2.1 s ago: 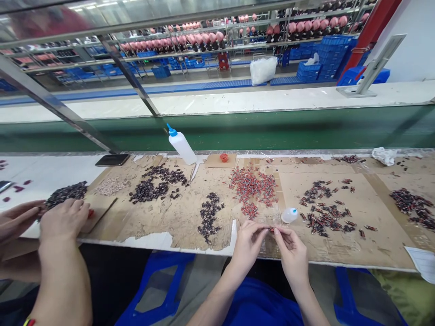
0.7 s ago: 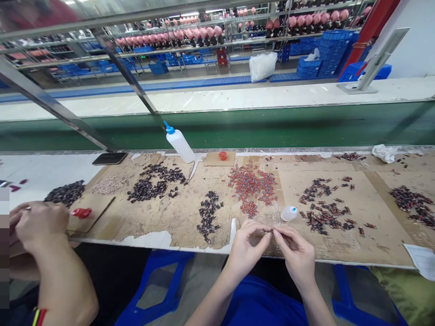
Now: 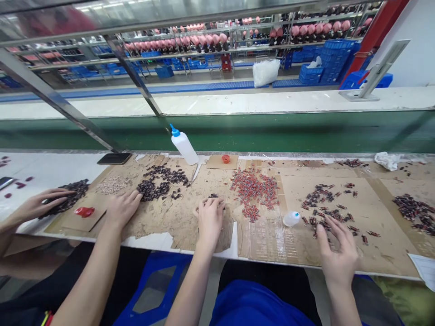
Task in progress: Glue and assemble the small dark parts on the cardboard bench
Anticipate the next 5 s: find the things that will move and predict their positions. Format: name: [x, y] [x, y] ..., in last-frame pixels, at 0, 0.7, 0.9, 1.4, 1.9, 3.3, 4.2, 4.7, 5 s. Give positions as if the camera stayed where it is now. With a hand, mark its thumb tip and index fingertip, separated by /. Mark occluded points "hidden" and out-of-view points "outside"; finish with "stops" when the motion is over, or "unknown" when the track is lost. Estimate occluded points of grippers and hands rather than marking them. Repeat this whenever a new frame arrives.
small glue bottle with blue tip: [292, 219] [298, 223] [302, 228] [293, 230] [288, 229] [297, 220] stops
small dark part: hidden [254, 219] [266, 232] [265, 230] stops
small red part: hidden hidden hidden hidden hidden hidden [257, 222] [273, 229] [271, 229]
left hand: [221, 204]/[225, 203] [249, 219]/[252, 220] [263, 233]/[265, 234] [261, 232]/[263, 227] [261, 232]/[263, 228] [243, 218]/[245, 217] [253, 226]/[253, 225] [260, 233]/[264, 225] [262, 229]/[268, 230]
right hand: [318, 227]/[321, 219] [289, 228]/[294, 225] [298, 229]/[298, 223] [289, 225]/[288, 230] [284, 224]/[286, 233] [286, 222]/[312, 214] [259, 230]/[257, 222] [274, 233]/[271, 231] [274, 232]/[272, 230]

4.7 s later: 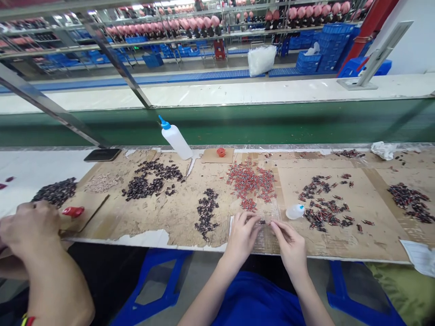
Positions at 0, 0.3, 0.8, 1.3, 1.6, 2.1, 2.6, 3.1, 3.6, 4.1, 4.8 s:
small glue bottle with blue tip: [295, 212] [295, 212] [295, 212] [295, 212] [295, 212] [295, 212] [295, 212] [295, 212] [302, 211] [319, 219] [338, 225]
small dark part: [262, 222] [263, 220] [266, 222] [267, 223] [268, 223] [266, 224] [314, 221] hidden hidden hidden hidden
small red part: [271, 221] [269, 221] [269, 222] [270, 223] [270, 223] [268, 224] [317, 222] hidden hidden hidden hidden
small dark part: hidden hidden hidden hidden hidden hidden hidden hidden hidden [269, 223] [297, 218]
left hand: [258, 225]/[262, 218] [259, 221]/[266, 222] [263, 223]/[269, 223] [266, 225]/[269, 225] [267, 226]/[269, 224] [264, 227]/[267, 226] [247, 211]/[242, 193] [216, 205]/[220, 206] [228, 205]/[230, 203] [265, 225]/[271, 223] [291, 220]/[294, 212]
right hand: [272, 225]/[269, 223] [272, 224]/[270, 222] [269, 225]/[267, 223] [270, 227]/[269, 225] [270, 228]/[268, 226] [269, 229]/[266, 226] [318, 229]/[315, 223] [296, 220]/[306, 205] [291, 212]/[299, 207] [313, 218]/[318, 215] [342, 222]/[334, 218]

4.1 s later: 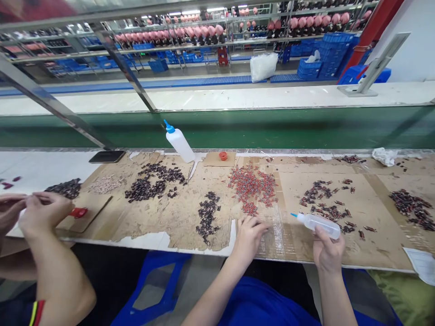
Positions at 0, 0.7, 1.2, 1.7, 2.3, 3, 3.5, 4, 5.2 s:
small glue bottle with blue tip: [319, 225] [339, 231] [337, 227] [322, 229] [295, 230] [295, 228] [302, 228] [292, 211] [291, 212]
small dark part: [269, 227] [298, 223] hidden hidden hidden hidden hidden hidden hidden
left hand: [266, 230]/[272, 228] [292, 225]/[295, 217] [217, 208]/[221, 211] [271, 233]/[274, 233] [263, 231]/[268, 230] [264, 231]/[268, 230] [262, 231]/[266, 230] [245, 220]/[248, 222] [266, 231]/[269, 232]
right hand: [314, 223]/[319, 221] [343, 228]/[335, 224] [340, 225]/[334, 221] [325, 226]/[317, 222] [290, 224]/[290, 230] [290, 223]/[290, 228] [297, 224]/[300, 223] [283, 214]/[305, 215] [292, 236]/[284, 229]

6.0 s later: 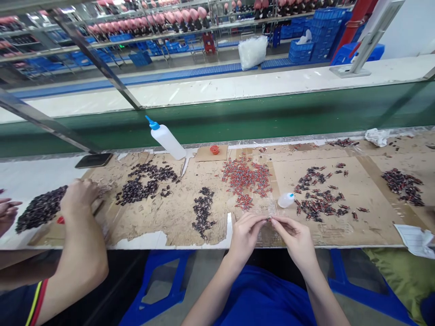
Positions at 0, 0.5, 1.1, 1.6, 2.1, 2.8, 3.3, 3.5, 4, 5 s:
small glue bottle with blue tip: [286, 200] [286, 200] [286, 200] [286, 200] [288, 204] [290, 210] [283, 213] [282, 212] [284, 212] [283, 202]
small dark part: [268, 219] [269, 219] [269, 222] [315, 211] hidden hidden hidden hidden hidden hidden
small red part: [272, 218] [271, 219] [271, 221] [317, 212] hidden hidden hidden hidden hidden hidden
left hand: [265, 221]/[270, 221] [267, 222]/[271, 221] [268, 224]/[271, 224] [252, 220]/[255, 207] [214, 218]/[222, 216] [257, 221]/[259, 214] [256, 221]/[257, 209] [256, 221]/[257, 208] [256, 220]/[257, 209] [234, 207]/[238, 202]
right hand: [271, 223]/[269, 220] [271, 223]/[268, 222] [269, 225]/[268, 220] [312, 215]/[315, 211] unknown

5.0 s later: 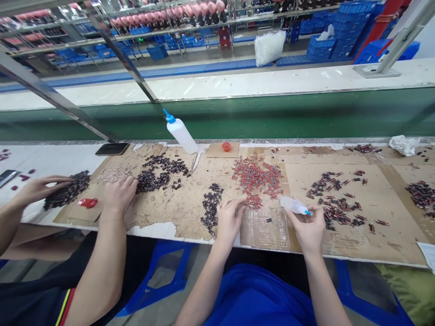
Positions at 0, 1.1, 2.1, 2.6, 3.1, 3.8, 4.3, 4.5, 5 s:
small glue bottle with blue tip: [294, 206] [283, 199] [283, 199] [283, 199] [283, 199] [283, 199] [285, 199] [295, 204] [300, 217]
small dark part: [268, 220] [269, 219] [275, 222] [276, 221] [276, 222] [303, 213] hidden hidden hidden
small red part: hidden [283, 218] [278, 221] [278, 221] [279, 221] [306, 212] hidden hidden hidden
small dark part: hidden hidden hidden hidden hidden hidden hidden [240, 205] [268, 219]
left hand: [243, 207]/[247, 202] [268, 223]/[269, 217] [272, 221]/[276, 222] [274, 225]/[276, 223] [275, 225]/[277, 223] [242, 207]/[246, 199] [216, 202]/[220, 202] [235, 207]/[240, 207] [263, 221]/[270, 215]
right hand: [286, 209]/[305, 210] [285, 220]/[280, 220] [278, 223]/[277, 223] [279, 226]/[276, 225] [279, 226]/[276, 226] [303, 215]/[305, 211] [280, 205]/[287, 199] [286, 211]/[295, 207] [301, 213]/[300, 217]

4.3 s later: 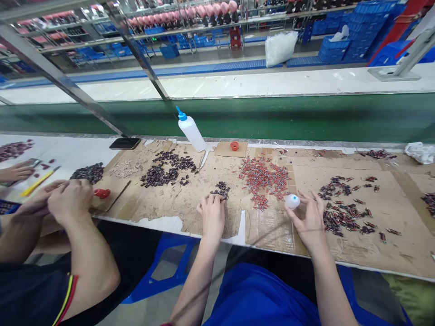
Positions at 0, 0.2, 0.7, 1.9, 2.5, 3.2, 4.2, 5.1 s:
small glue bottle with blue tip: [292, 202] [303, 208] [307, 222] [300, 222] [307, 212] [302, 208] stops
small dark part: hidden [246, 205] [274, 222] [275, 221] [274, 220] [273, 220] [275, 221] [283, 225]
left hand: [223, 201]/[226, 201] [241, 207]/[246, 207] [269, 223]/[275, 217] [269, 222]/[273, 220] [258, 213]/[262, 211] [268, 216]/[272, 220] [272, 222]/[277, 221] [283, 226]/[285, 225]
right hand: [287, 207]/[294, 202] [293, 214]/[302, 211] [309, 217]/[307, 221] [299, 217]/[300, 222] [298, 214]/[317, 214] [283, 225]/[289, 218] [284, 224]/[281, 219] [287, 227]/[285, 224]

